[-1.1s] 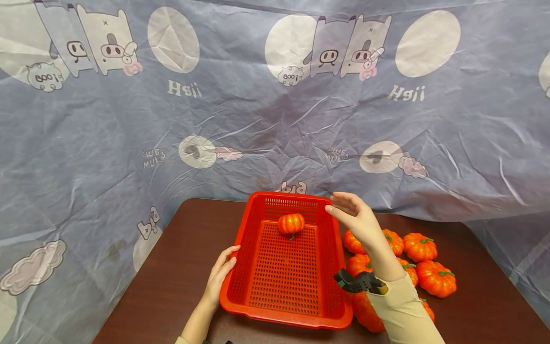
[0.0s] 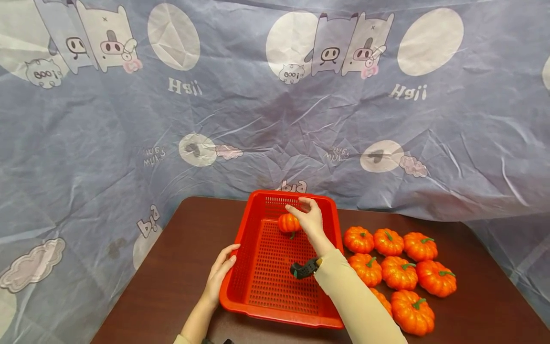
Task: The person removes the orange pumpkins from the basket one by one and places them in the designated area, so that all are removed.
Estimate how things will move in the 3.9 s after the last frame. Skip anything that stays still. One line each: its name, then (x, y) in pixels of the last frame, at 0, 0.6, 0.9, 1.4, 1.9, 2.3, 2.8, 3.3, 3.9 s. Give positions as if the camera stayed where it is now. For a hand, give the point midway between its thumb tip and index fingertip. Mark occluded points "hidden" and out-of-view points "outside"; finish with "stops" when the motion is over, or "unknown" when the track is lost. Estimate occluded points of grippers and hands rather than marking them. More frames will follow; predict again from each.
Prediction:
small orange pumpkin: (290, 224) (291, 223) (291, 222) (293, 219) (298, 209) (320, 204) (376, 211) (433, 241) (460, 285)
right hand: (299, 203) (302, 214) (302, 217) (304, 214) (310, 202) (334, 199) (391, 209) (451, 238) (473, 273)

